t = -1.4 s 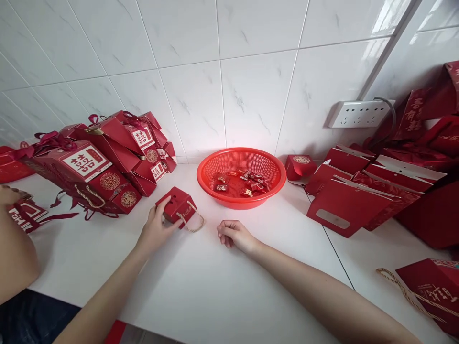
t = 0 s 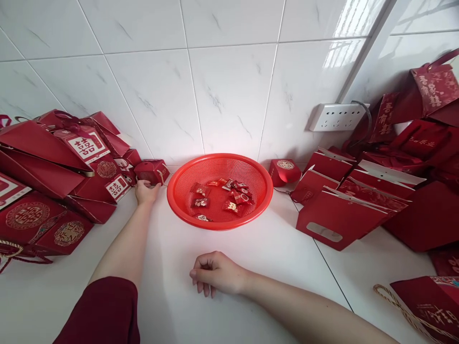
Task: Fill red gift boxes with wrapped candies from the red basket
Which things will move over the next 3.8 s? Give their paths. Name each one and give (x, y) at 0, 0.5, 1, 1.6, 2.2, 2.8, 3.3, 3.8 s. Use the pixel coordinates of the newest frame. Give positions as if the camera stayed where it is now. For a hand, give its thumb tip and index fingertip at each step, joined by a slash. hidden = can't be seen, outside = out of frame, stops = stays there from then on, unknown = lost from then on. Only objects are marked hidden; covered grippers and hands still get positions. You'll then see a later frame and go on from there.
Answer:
red gift box with oval window: (339, 219) (339, 219) (339, 219) (336, 216) (310, 259) (290, 331) (267, 311) outside
red plastic basket: (219, 190) (219, 190) (219, 190) (225, 190) (248, 227) stops
left hand: (160, 184)/(149, 182) (169, 186)/(165, 181) (162, 172)/(160, 165) (243, 238)/(245, 228) (296, 272)/(305, 258) outside outside outside
right hand: (188, 275)/(197, 283) (189, 279)/(196, 285) (209, 318)/(208, 314) (374, 205)/(369, 198) (330, 236)/(344, 253) (323, 319)/(348, 338) (301, 295)/(302, 311) (296, 300)/(274, 315)

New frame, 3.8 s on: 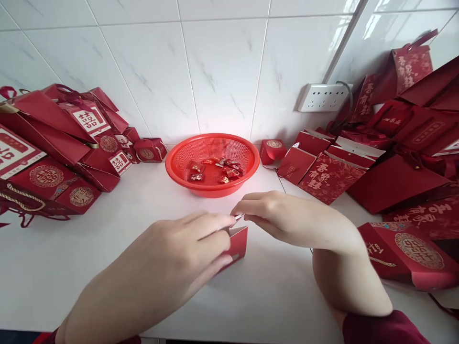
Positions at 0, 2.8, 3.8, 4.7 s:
red gift box with oval window: (235, 243) (230, 245) (221, 231) (221, 231)
red candy packet with round emblem and gold stripe: hidden (228, 170) (238, 168) (230, 171)
left hand: (232, 253)/(233, 248) (214, 220)/(197, 230) (236, 167)/(233, 177) (228, 165)/(227, 179)
right hand: (251, 216)/(237, 227) (225, 180)/(228, 175) (246, 188)/(245, 156) (244, 168)/(236, 179)

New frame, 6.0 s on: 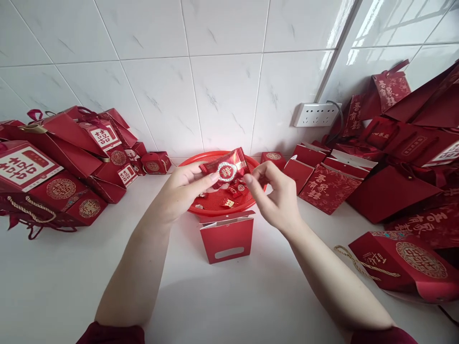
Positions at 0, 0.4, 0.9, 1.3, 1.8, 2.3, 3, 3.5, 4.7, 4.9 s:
red candy packet with round emblem and gold stripe: (226, 170) (228, 174) (237, 177) (241, 209) (225, 170) (237, 175) (240, 176) (239, 234) hidden hidden
left hand: (224, 172)/(229, 168) (232, 189)/(232, 176) (240, 197)/(241, 184) (243, 200)/(240, 205) (221, 165)/(224, 167) (233, 181)/(233, 184) (237, 191)/(236, 182) (228, 220)/(208, 227) (215, 221)/(204, 221) (223, 208)/(217, 210)
right hand: (247, 180)/(251, 186) (243, 179)/(249, 190) (254, 177)/(258, 188) (249, 201)/(259, 208) (249, 178)/(249, 189) (254, 173)/(255, 188) (257, 173)/(259, 188) (260, 228)/(257, 234) (242, 215)/(237, 222) (251, 205)/(241, 209)

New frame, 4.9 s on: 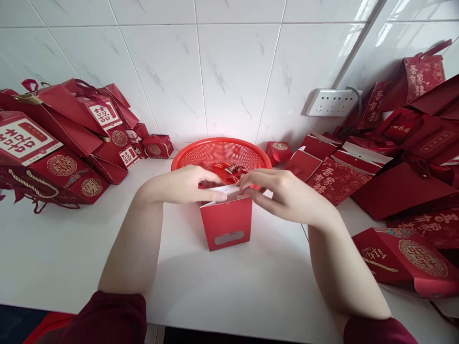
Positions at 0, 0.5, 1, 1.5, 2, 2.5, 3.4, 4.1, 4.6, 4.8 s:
red gift box with oval window: (227, 221) (234, 237) stops
red plastic basket: (222, 169) (225, 170) (232, 172) (231, 171) (232, 171) (232, 171) (233, 171) (227, 173) stops
red candy packet with white round label: hidden hidden hidden hidden hidden hidden (252, 174) (235, 174) (251, 170) (253, 170)
left hand: (225, 193)/(218, 195) (191, 168)/(179, 152) (187, 159)/(177, 154) (185, 155)/(178, 154) (191, 151)/(178, 150) (193, 151)/(179, 149) (194, 151)/(180, 149) (186, 165)/(177, 159) (237, 165)/(240, 172) (247, 173)/(247, 179)
right hand: (254, 191)/(244, 195) (261, 194)/(250, 199) (263, 194)/(254, 197) (263, 187)/(255, 191) (268, 179)/(260, 182) (263, 177)/(251, 170) (249, 188)/(247, 184) (238, 177)/(236, 172) (260, 175)/(250, 159) (267, 167)/(257, 154)

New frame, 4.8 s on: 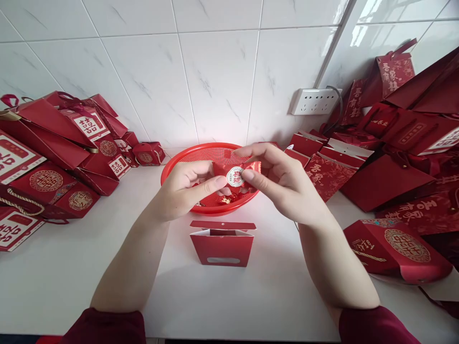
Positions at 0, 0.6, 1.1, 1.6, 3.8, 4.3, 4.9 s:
red candy packet with white round label: (235, 176) (235, 177) (232, 170) (221, 166) hidden hidden hidden
left hand: (229, 179)/(231, 185) (229, 177)/(227, 189) (235, 175)/(236, 174) (211, 164)/(202, 186) (216, 202)/(209, 208) (177, 169)/(173, 168) (174, 160)/(171, 154)
right hand: (245, 172)/(237, 160) (245, 168)/(247, 185) (239, 169)/(240, 181) (244, 168)/(247, 159) (259, 171)/(252, 168) (236, 196)/(238, 197) (235, 182)/(235, 183)

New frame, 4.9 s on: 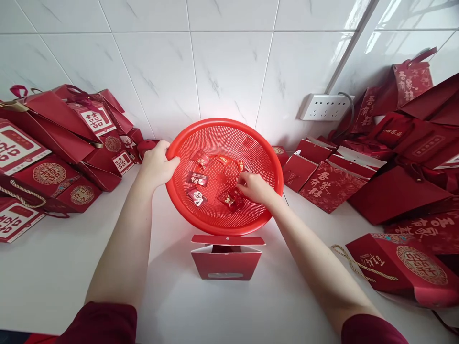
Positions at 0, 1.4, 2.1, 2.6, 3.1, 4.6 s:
small orange-red wrapped candy: hidden (236, 168) (250, 163) (241, 170) (222, 169) (234, 196)
left hand: (179, 160)/(176, 153) (182, 159)/(177, 151) (175, 165)/(169, 160) (201, 155)/(204, 167) (229, 172)/(229, 194) (231, 207)/(223, 220)
right hand: (240, 185)/(240, 187) (241, 194)/(233, 173) (248, 169)/(249, 159) (246, 179)/(239, 167) (249, 180)/(229, 166) (246, 196)/(260, 211)

